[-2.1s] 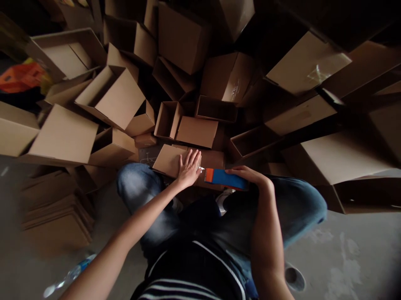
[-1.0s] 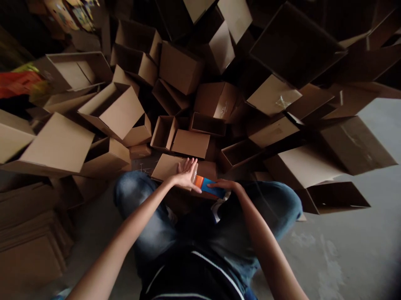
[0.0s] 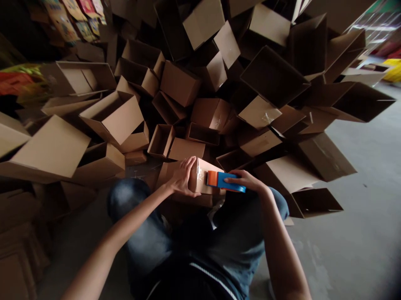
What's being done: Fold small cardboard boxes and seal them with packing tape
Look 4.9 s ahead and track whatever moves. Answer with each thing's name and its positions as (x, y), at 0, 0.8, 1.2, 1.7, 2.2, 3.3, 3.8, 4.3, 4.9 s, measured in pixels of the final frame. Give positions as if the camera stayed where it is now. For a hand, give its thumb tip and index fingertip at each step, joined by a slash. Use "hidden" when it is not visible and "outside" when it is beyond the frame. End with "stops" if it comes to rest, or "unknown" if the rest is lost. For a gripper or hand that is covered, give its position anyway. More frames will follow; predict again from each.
blue and orange tape dispenser: (226, 181) (190, 186) (191, 185) (190, 184) (189, 186) stops
small cardboard box: (191, 178) (188, 186) (189, 185) (188, 186) (187, 184) (189, 185) (188, 187) (189, 188) (193, 188)
left hand: (199, 194)/(195, 156) (175, 178)/(172, 168) (173, 170)/(176, 172) stops
right hand: (224, 179)/(226, 179) (186, 183)/(196, 180) (185, 182)/(195, 180) (188, 173)/(194, 177) (192, 171)/(194, 174) (190, 172)/(192, 177) (187, 176)/(191, 179) (188, 192)/(193, 176) (196, 194)/(190, 177)

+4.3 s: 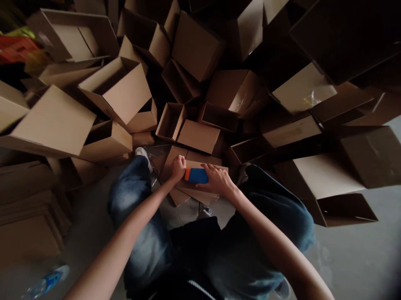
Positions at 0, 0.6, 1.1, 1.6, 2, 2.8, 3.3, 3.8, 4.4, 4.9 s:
blue and orange tape dispenser: (198, 176) (201, 177) (219, 178) (215, 179) stops
left hand: (182, 158)/(184, 159) (184, 157)/(185, 159) (183, 157)/(184, 159) (186, 158)/(189, 158) (192, 160)/(194, 162) (197, 161)/(198, 163) (197, 161)/(198, 164) (200, 161)/(200, 165) stops
right hand: (196, 182)/(202, 165) (204, 185)/(199, 166) (221, 187)/(216, 169) (225, 187)/(219, 175) (226, 189)/(222, 176) (225, 190)/(223, 175) (223, 189)/(222, 176) stops

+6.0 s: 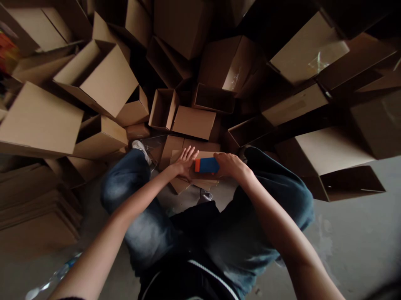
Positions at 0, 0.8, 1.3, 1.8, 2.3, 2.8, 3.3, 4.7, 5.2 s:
blue and orange tape dispenser: (208, 166) (196, 166) (196, 165) (195, 166) (195, 166) (195, 166) (195, 166) (230, 165) (227, 166)
left hand: (194, 182)/(199, 151) (182, 174)/(189, 152) (184, 153)/(186, 152) (183, 150)/(184, 153) (183, 151)/(186, 152) (183, 151)/(186, 153) (183, 151)/(186, 153) (183, 150)/(184, 154) (188, 151)/(189, 153)
right hand: (217, 174)/(215, 160) (201, 172)/(203, 160) (201, 171)/(202, 160) (200, 172)/(200, 160) (198, 172)/(200, 162) (198, 172)/(200, 161) (199, 171)/(200, 161) (238, 178)/(227, 159) (238, 179)/(228, 160)

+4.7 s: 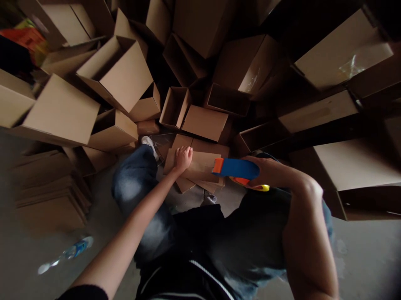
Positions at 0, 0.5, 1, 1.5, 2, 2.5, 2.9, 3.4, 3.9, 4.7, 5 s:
blue and orange tape dispenser: (239, 169) (236, 170) (233, 169) stops
left hand: (190, 149)/(191, 153) (195, 150)/(196, 152) (197, 152)/(197, 154) (200, 153)/(202, 154) (203, 154)/(204, 155) (205, 155)/(204, 154) (205, 155)/(206, 155) (207, 156)/(207, 152) (209, 157)/(208, 153) (212, 160)/(210, 152) (212, 160)/(210, 152)
right hand: (247, 183)/(236, 163) (246, 184)/(237, 163) (243, 184)/(235, 164) (242, 184)/(235, 164) (242, 183)/(235, 164) (241, 184)/(235, 163) (241, 184)/(235, 163) (240, 184)/(235, 164) stops

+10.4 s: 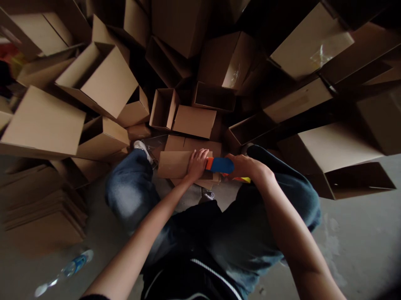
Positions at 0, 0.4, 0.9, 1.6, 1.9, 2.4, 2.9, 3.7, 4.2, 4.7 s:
blue and orange tape dispenser: (222, 165) (222, 165) (225, 165) (236, 163) (236, 163) (234, 162) stops
right hand: (229, 179)/(226, 163) (229, 179)/(227, 162) (231, 178)/(227, 161) (242, 176)/(238, 160) (240, 176)/(239, 161) (238, 175)/(238, 161) (236, 176)/(237, 161) stops

